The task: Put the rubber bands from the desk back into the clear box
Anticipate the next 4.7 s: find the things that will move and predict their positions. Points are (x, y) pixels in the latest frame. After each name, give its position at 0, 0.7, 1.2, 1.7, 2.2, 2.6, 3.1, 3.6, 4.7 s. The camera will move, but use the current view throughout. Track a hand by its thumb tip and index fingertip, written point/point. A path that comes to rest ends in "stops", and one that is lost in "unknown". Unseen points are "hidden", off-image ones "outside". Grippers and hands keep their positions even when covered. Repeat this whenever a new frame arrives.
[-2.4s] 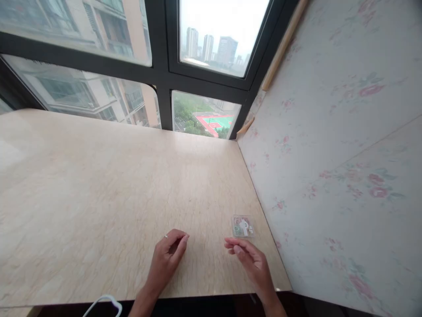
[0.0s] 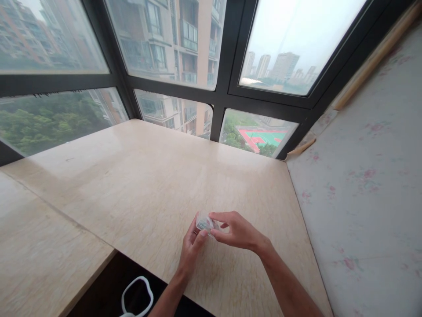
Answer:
clear plastic box: (206, 224) (206, 228) (205, 228) (211, 233) (185, 222) (146, 187) (135, 177) (193, 205) (284, 263)
clear plastic lid: (206, 220) (207, 225) (206, 225) (222, 211) (229, 208) (229, 214) (230, 215) (259, 225) (301, 239)
bunch of colored rubber bands: (206, 224) (205, 229) (204, 229) (210, 234) (185, 223) (145, 187) (150, 191) stops
left hand: (204, 228)/(202, 213) (207, 232)/(208, 217) (206, 232)/(208, 217) (202, 231)/(212, 222) (175, 214)/(189, 210) (152, 186)/(144, 184) (140, 172)/(142, 176) (194, 205)/(192, 190) (287, 284)/(284, 251)

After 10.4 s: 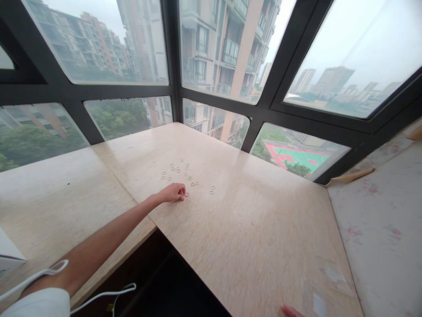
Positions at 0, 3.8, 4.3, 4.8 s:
left hand: (183, 199)/(184, 196) (205, 183)/(203, 185) (202, 174)/(204, 174) (250, 238)/(255, 239)

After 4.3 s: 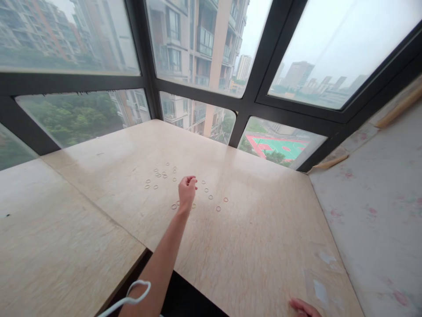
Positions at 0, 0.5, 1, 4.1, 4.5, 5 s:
green rubber band: hidden (187, 189) (187, 189) (195, 184) (256, 217) (331, 277)
left hand: (194, 179)/(196, 178) (252, 240)/(258, 241) (253, 238)/(254, 238) (195, 182)/(196, 184) (259, 212)/(255, 209) (328, 275)/(332, 277)

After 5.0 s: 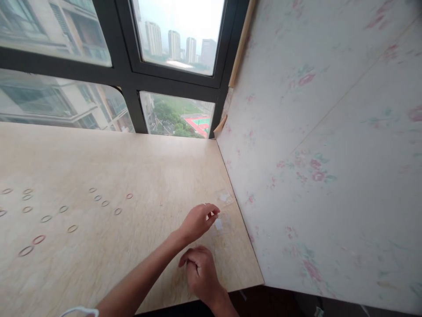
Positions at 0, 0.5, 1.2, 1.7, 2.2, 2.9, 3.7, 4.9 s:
dark green rubber band: (63, 209) (63, 209) (63, 209) (63, 209) (66, 215) (99, 216) (222, 217) hidden
left hand: (216, 216)/(219, 215) (218, 239)/(220, 210) (180, 230)/(182, 216) (149, 241)/(153, 242) (149, 238)/(154, 228) (148, 232)/(153, 233) (145, 226)/(152, 223) (94, 211)/(104, 203)
right hand: (190, 265)/(178, 270) (190, 264)/(177, 272) (189, 256)/(180, 264) (62, 222)/(59, 219) (59, 222)/(68, 216) (94, 220)/(100, 218) (221, 214)/(225, 218) (206, 249)/(207, 245)

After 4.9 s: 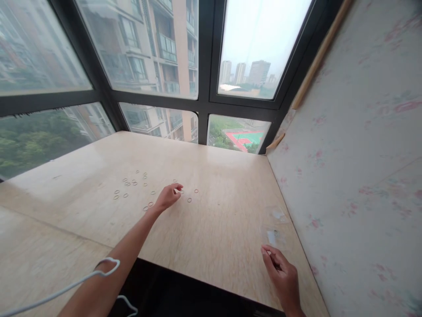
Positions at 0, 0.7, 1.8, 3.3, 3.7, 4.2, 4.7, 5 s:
dark rubber band: (182, 194) (197, 191) (279, 231) hidden hidden hidden hidden hidden
dark rubber band: (178, 187) (178, 187) (178, 187) (183, 197) (210, 196) (293, 229) (274, 233) hidden
left hand: (179, 194)/(184, 190) (193, 195)/(194, 196) (253, 215)/(258, 217) (211, 216)/(213, 220) (211, 215)/(216, 216) stops
right hand: (264, 253)/(262, 251) (264, 252)/(261, 250) (267, 252)/(263, 250) (184, 200)/(183, 200) (208, 199)/(210, 199) (292, 227)/(293, 228) (284, 240)/(283, 241) (254, 253)/(252, 252)

